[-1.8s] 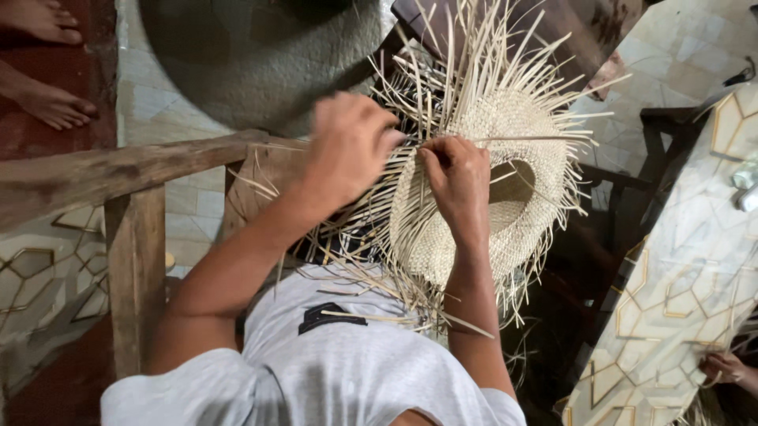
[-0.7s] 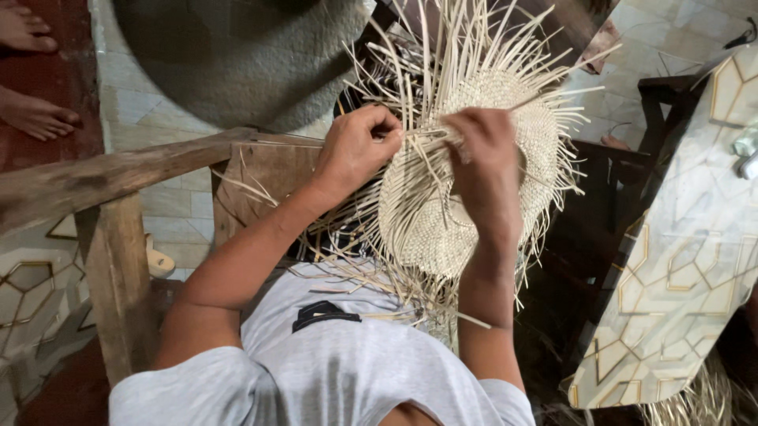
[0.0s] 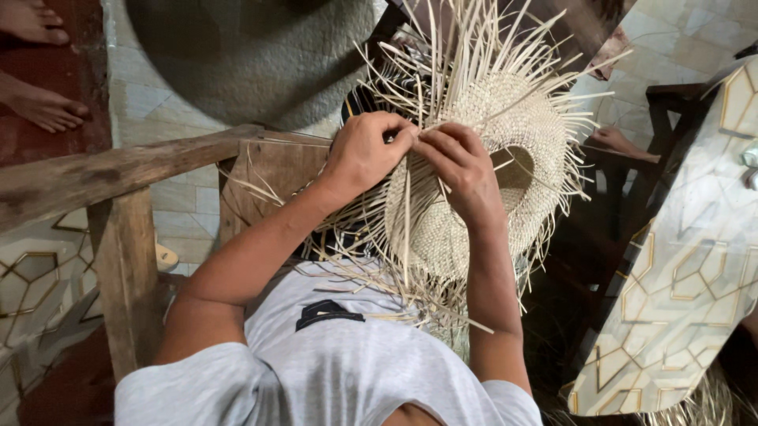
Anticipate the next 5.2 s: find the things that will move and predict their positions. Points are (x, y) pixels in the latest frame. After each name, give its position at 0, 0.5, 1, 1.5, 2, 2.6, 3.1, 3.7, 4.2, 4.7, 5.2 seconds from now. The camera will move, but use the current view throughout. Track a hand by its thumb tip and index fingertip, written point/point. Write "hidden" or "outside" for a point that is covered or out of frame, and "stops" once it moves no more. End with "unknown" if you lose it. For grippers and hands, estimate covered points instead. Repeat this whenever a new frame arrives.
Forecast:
woven straw hat: (483, 174) (484, 174) (485, 172) (483, 170) (489, 177) (484, 179) (507, 178) (503, 180) (507, 181) (508, 183) (501, 183)
thin straw strand: hidden hidden hidden hidden hidden hidden hidden (325, 213) (326, 216) (347, 214) (334, 226)
left hand: (411, 131)/(417, 131) (416, 136)/(418, 128) (421, 133)/(420, 130) (425, 130)/(426, 123) (427, 132)/(422, 123) (396, 195)/(391, 191) (411, 183)/(413, 168) (258, 226)/(261, 225) (284, 199)/(294, 193) (334, 222)/(332, 218) (333, 235)/(330, 231)
right hand: (427, 156)/(416, 147) (429, 125)/(431, 121) (434, 145)/(424, 144) (426, 130)/(436, 128) (372, 253)/(408, 209) (430, 300)/(409, 268) (420, 193)/(406, 180) (402, 209)/(397, 191) (405, 204)/(402, 184) (407, 200)/(398, 189) (344, 224)/(345, 223)

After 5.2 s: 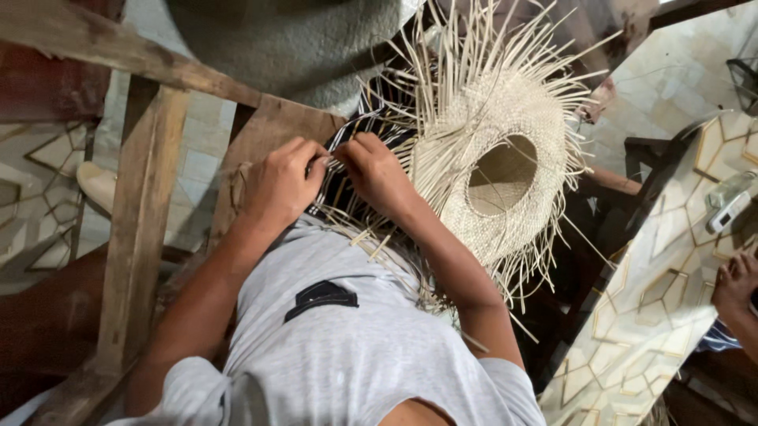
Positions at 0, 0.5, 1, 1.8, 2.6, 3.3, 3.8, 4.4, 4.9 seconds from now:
thin straw strand: (328, 156) (321, 154) (324, 148) (382, 158) (622, 216) (476, 125) hidden hidden hidden
left hand: (325, 164)/(324, 160) (323, 157)/(321, 152) (324, 148)/(323, 144) (392, 167)/(373, 170) (367, 170)/(378, 168) (400, 140)/(394, 134) (405, 142)/(412, 138) (412, 140)/(416, 132) (422, 135)/(421, 132)
right hand: (338, 157)/(339, 156) (336, 156)/(334, 148) (340, 152)/(336, 143) (378, 188)/(368, 170) (590, 175)/(580, 181) (469, 129)/(466, 126) (449, 119)/(447, 119) (439, 127)/(436, 126) (431, 158)/(426, 156)

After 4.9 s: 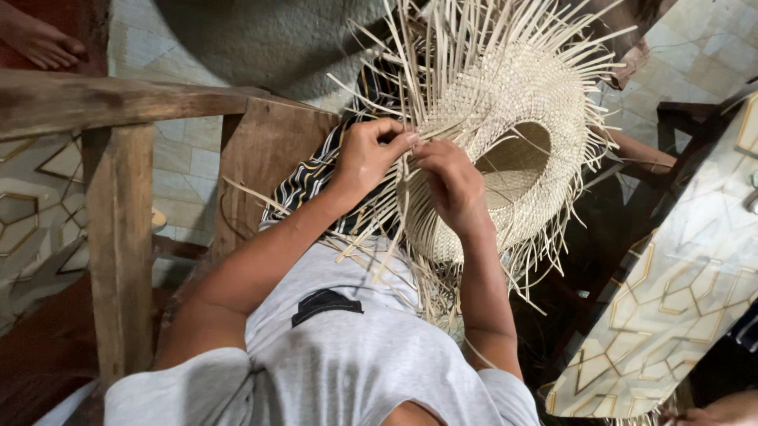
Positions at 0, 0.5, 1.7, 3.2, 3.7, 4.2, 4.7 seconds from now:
left hand: (417, 136)/(416, 133) (420, 140)/(418, 138) (425, 154)/(422, 142) (418, 152)/(416, 141) (420, 150)/(418, 143) (415, 145)/(415, 140) (419, 139)/(415, 143)
right hand: (426, 166)/(421, 163) (429, 142)/(429, 142) (456, 172)/(446, 166) (439, 174)/(444, 177) (432, 161)/(436, 155) (430, 151)/(432, 143) (421, 151)/(425, 157)

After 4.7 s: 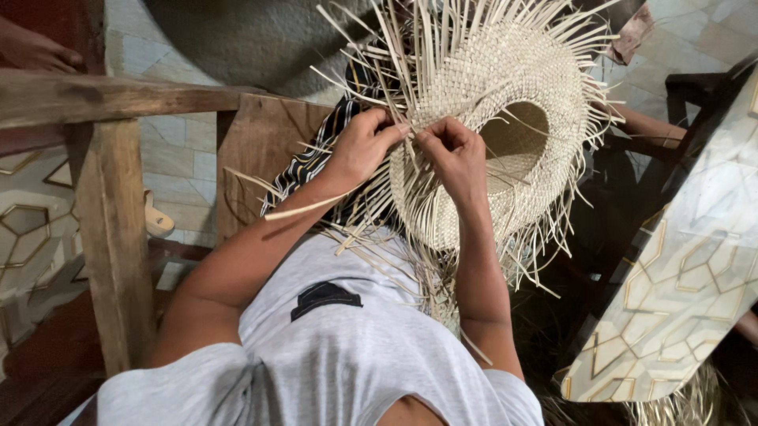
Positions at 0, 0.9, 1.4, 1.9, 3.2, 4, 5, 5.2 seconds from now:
right hand: (413, 138)/(418, 145) (412, 133)/(413, 144) (417, 138)/(421, 144) (415, 131)/(418, 128) (430, 128)/(418, 117) (431, 106)/(422, 107) (460, 63)/(461, 68) (468, 67)/(467, 72)

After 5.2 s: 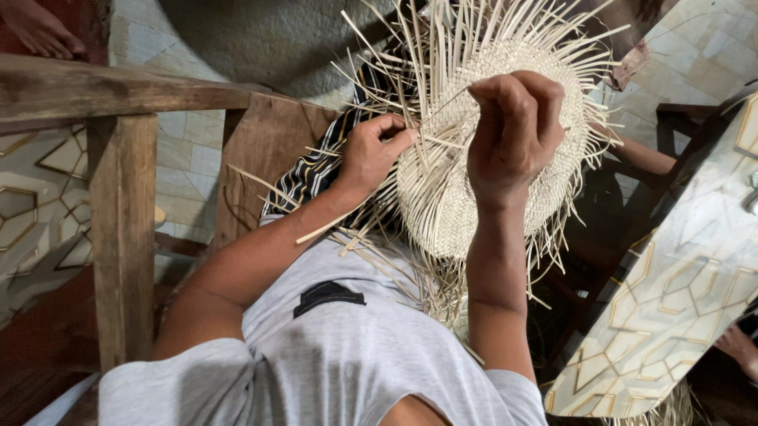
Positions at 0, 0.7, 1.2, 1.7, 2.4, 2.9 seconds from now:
left hand: (414, 132)/(410, 138) (401, 135)/(410, 130) (412, 136)/(411, 129) (409, 137)/(413, 124) (410, 129)/(408, 133) (408, 127)/(411, 130)
right hand: (483, 78)/(483, 82) (486, 121)/(482, 111) (423, 147)/(429, 129) (422, 155)/(414, 154) (417, 142)/(418, 129) (419, 128)/(418, 122)

